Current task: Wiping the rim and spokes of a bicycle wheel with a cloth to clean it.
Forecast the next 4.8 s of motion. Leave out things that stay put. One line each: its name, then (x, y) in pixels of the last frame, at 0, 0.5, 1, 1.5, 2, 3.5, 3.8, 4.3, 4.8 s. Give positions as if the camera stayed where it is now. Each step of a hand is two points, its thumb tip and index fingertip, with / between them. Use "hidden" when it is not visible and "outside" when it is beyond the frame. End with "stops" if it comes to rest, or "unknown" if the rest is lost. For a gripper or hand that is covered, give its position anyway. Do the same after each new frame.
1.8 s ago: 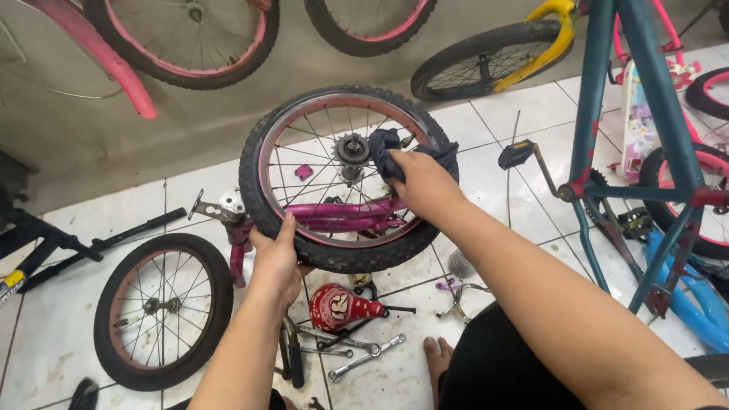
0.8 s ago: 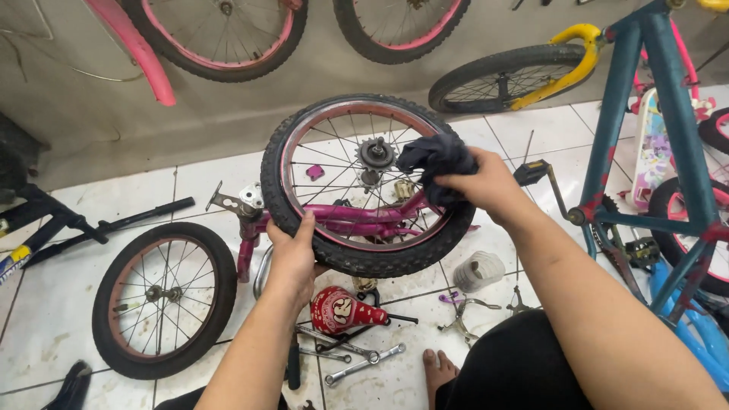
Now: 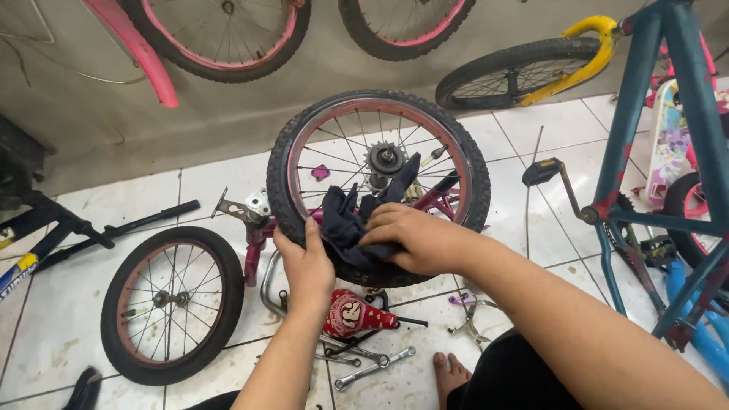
dark navy cloth: (360, 222) (426, 181) (414, 197) (436, 206) (416, 208) (418, 170) (442, 171) (434, 152) (431, 162)
right hand: (386, 258)/(367, 245) (452, 196)/(441, 166) (406, 214)/(416, 187) (387, 225)/(399, 220) (398, 224)/(396, 203) (415, 190)/(416, 171) (425, 170)/(434, 148) (430, 185)/(417, 162) (441, 190)/(421, 172)

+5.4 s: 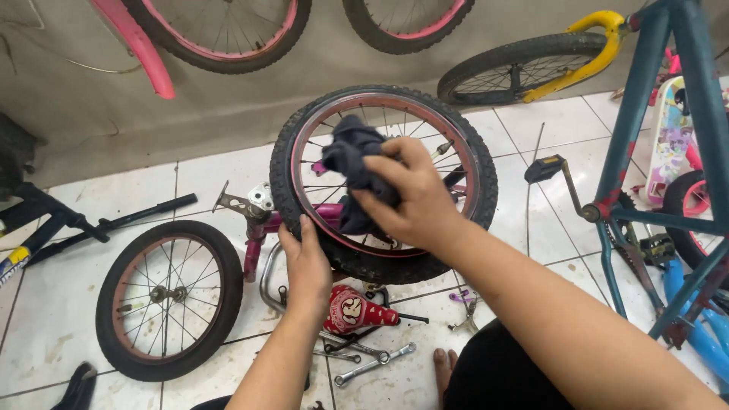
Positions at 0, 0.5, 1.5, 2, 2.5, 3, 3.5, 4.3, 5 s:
dark navy cloth: (359, 169) (362, 198) (363, 214) (372, 228) (391, 244) (420, 252) (453, 260) (487, 265) (494, 260)
left hand: (306, 212)/(291, 218) (303, 215)/(287, 211) (295, 215)/(289, 207) (298, 212)/(292, 206) (295, 212)/(288, 207) (295, 210)/(288, 207) (295, 210)/(289, 207) (288, 209)/(281, 208) (318, 245)/(330, 242)
right hand: (357, 194)/(363, 165) (305, 205)/(298, 180) (304, 214)/(294, 191) (329, 242)/(322, 227) (365, 271)/(358, 252) (395, 284)/(383, 258) (436, 282)/(410, 256) (473, 266)/(454, 237) (472, 244)/(462, 228)

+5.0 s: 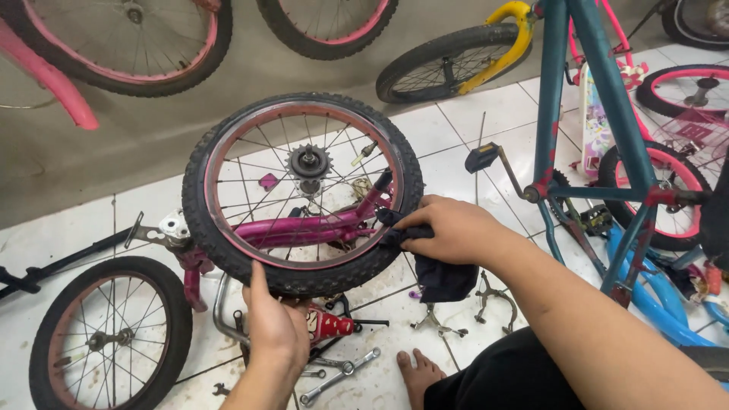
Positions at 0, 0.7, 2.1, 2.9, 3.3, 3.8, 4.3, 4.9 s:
dark navy cloth: (433, 260) (431, 251) (422, 257) (442, 226) (441, 198) (430, 209) (423, 193) (422, 196)
left hand: (250, 267)/(269, 261) (367, 281)/(371, 280) (377, 260)/(383, 258) (376, 261)/(385, 262) stops
right hand: (409, 246)/(401, 231) (405, 262)/(399, 248) (402, 266)/(388, 246) (423, 214)/(413, 209) (444, 163)/(449, 161) (418, 177)/(418, 172) (404, 154)/(405, 152) (408, 163)/(404, 159)

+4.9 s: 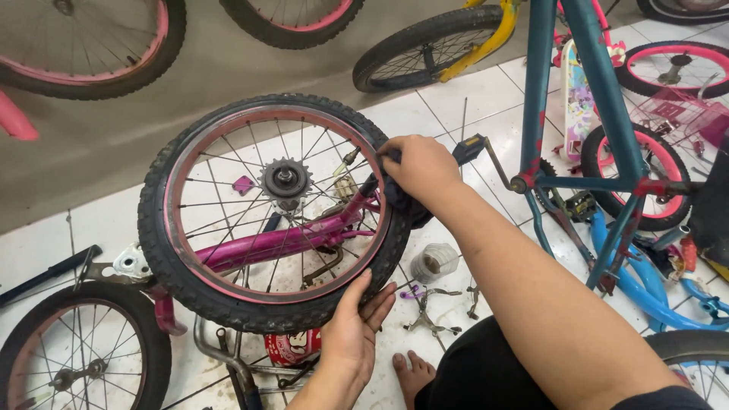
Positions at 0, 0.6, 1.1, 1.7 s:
bicycle wheel with pink rim, knobby tire and sprocket: (276, 211) (270, 212) (284, 218) (298, 219)
dark navy cloth: (408, 199) (425, 246) (392, 213) (319, 300)
left hand: (365, 280)/(376, 277) (362, 281)/(373, 281) (289, 301)/(290, 293) (230, 299)/(175, 272)
right hand: (390, 164)/(386, 159) (400, 206)/(402, 198) (375, 184)/(380, 173) (251, 295)/(246, 274)

